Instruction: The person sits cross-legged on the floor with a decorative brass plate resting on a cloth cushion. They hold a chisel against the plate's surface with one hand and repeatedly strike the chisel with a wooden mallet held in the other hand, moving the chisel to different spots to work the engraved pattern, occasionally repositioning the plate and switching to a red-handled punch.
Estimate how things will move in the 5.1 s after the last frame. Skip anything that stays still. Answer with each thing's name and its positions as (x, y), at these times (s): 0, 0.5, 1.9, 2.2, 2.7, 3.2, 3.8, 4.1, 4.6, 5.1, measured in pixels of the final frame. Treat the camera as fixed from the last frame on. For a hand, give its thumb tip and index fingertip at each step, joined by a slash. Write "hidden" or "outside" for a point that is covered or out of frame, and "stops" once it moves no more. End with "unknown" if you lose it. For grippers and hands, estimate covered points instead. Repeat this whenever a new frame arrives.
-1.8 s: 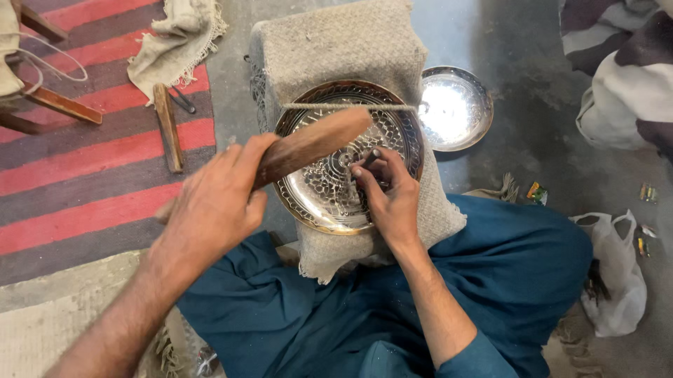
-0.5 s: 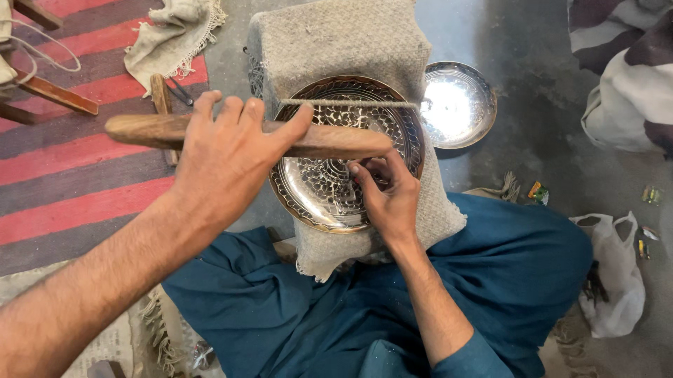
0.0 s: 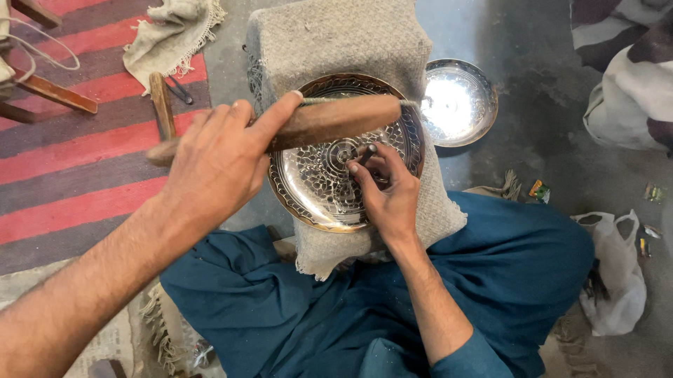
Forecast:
wooden stick mallet: (276, 130) (248, 133) (264, 119) (262, 124) (278, 139) (258, 123) (250, 129) (280, 128) (259, 130) (252, 130)
small metal chisel: (364, 159) (363, 160) (366, 162) (385, 152) (374, 158) (370, 157) stops
left hand: (257, 151)/(291, 95) (250, 136)/(297, 99) (267, 121)/(318, 84) (254, 136)/(298, 86) (261, 165)/(294, 104) (252, 132)/(300, 86) (257, 135)/(302, 96) (263, 150)/(299, 93) (256, 137)/(300, 95) (250, 131)/(299, 96)
right hand: (354, 164)/(366, 144) (354, 164)/(362, 148) (357, 166)/(363, 151) (373, 156)/(378, 146) (363, 165)/(372, 149) stops

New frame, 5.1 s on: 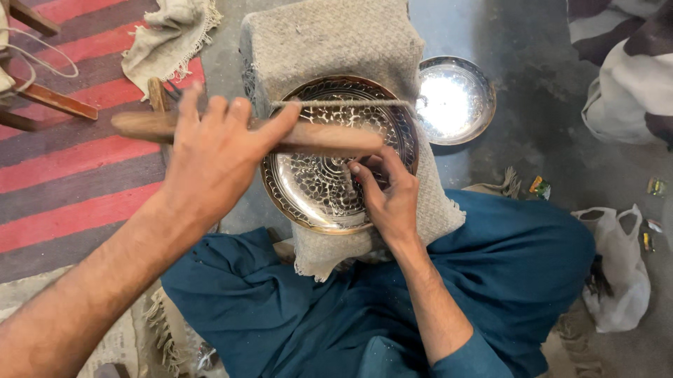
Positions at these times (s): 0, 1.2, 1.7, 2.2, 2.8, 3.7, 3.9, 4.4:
wooden stick mallet: (248, 133) (261, 123) (266, 132) (271, 144) (272, 139) (251, 142) (253, 141) (270, 132)
small metal chisel: (364, 161) (364, 157) (375, 147) (367, 152) stops
left hand: (247, 135)/(294, 98) (261, 126)/(306, 87) (249, 157)/(274, 96) (260, 169)/(275, 110) (261, 160)/(290, 100) (253, 141)/(286, 105) (249, 143)/(287, 106) (259, 150)/(285, 95)
right hand: (356, 166)/(362, 151) (357, 163)/(363, 144) stops

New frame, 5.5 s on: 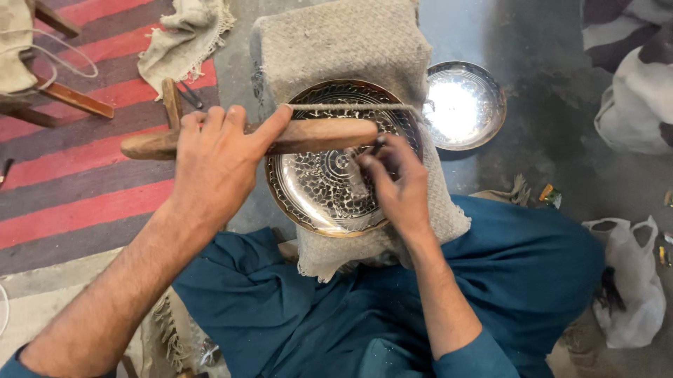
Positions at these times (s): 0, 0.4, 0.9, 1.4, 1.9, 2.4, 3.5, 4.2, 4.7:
wooden stick mallet: (250, 140) (275, 160) (274, 142) (284, 137) (264, 148) (278, 141) (280, 134) (261, 134) (281, 175)
left hand: (247, 140)/(286, 101) (265, 184)/(273, 129) (262, 164)/(282, 104) (266, 161)/(291, 102) (257, 146)/(291, 107) (263, 163)/(281, 108) (264, 162)/(281, 99) (247, 161)/(263, 100) (277, 204)/(282, 143)

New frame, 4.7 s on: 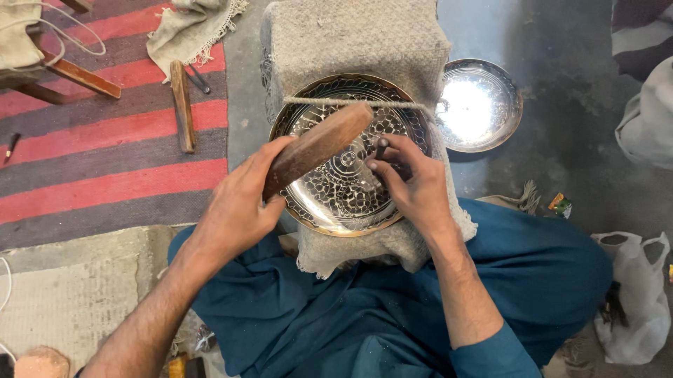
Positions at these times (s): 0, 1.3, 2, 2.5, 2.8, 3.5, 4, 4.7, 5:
wooden stick mallet: (286, 168) (285, 151) (269, 152) (279, 145) (263, 143) (283, 163) (284, 154) (291, 155) (273, 167)
left hand: (281, 197)/(289, 135) (267, 168)/(292, 117) (260, 160)/(291, 115) (264, 167)/(279, 105) (259, 147)/(291, 103) (272, 191)/(279, 134) (272, 181)/(281, 117) (273, 181)/(291, 122) (264, 176)/(295, 130)

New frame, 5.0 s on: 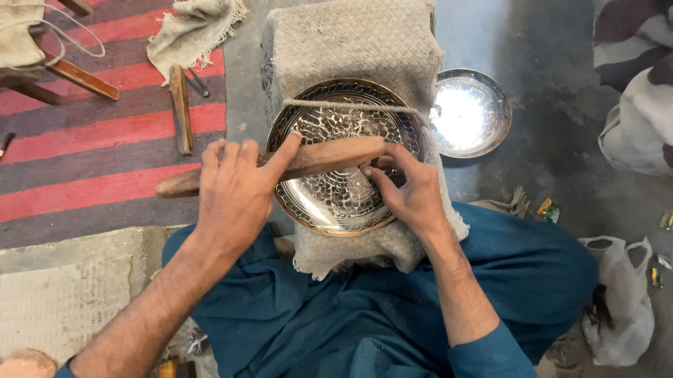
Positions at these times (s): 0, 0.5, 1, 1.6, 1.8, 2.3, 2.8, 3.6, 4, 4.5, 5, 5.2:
wooden stick mallet: (271, 168) (284, 157) (270, 163) (285, 149) (283, 138) (268, 154) (288, 189) (277, 184) (276, 183) (283, 174) (275, 183) (272, 182)
small metal chisel: (373, 163) (374, 160) (373, 162) (374, 154) (373, 157) (380, 149) (372, 162) stops
left hand: (262, 178)/(294, 132) (268, 176)/(284, 121) (262, 167)/(294, 127) (267, 174)/(283, 111) (273, 168)/(279, 100) (251, 180)/(269, 124) (285, 216)/(284, 158) (267, 191)/(292, 144) (266, 187)/(289, 143) (273, 195)/(277, 137) (263, 188)/(288, 143) (262, 191)/(285, 145)

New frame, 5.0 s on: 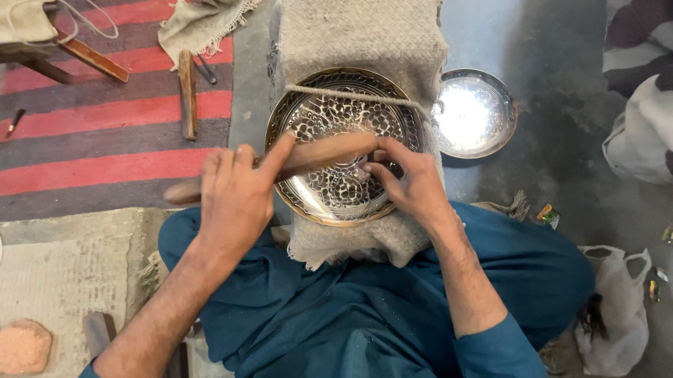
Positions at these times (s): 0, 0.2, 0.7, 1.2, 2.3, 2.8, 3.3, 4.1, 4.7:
wooden stick mallet: (272, 168) (270, 167) (279, 162) (269, 162) (290, 343) (290, 343) (273, 303) (247, 243) (243, 205)
small metal chisel: (371, 158) (369, 157) (368, 151) (367, 153) (454, 120) (461, 120) (493, 167) (423, 166) (383, 172)
left hand: (262, 175)/(288, 130) (261, 177)/(286, 132) (271, 188)/(275, 127) (259, 170)/(287, 123) (286, 228)/(279, 216) (293, 165)/(289, 143) (297, 256)/(287, 258) (263, 273)/(262, 241) (266, 225)/(261, 195)
right hand: (369, 168)/(370, 142) (369, 167)/(369, 142) (368, 163)/(366, 138) (364, 163)/(366, 142) (431, 121)/(428, 109) (439, 113)/(435, 104) (483, 173)/(479, 163) (409, 179)/(415, 164) (376, 184)/(383, 167)

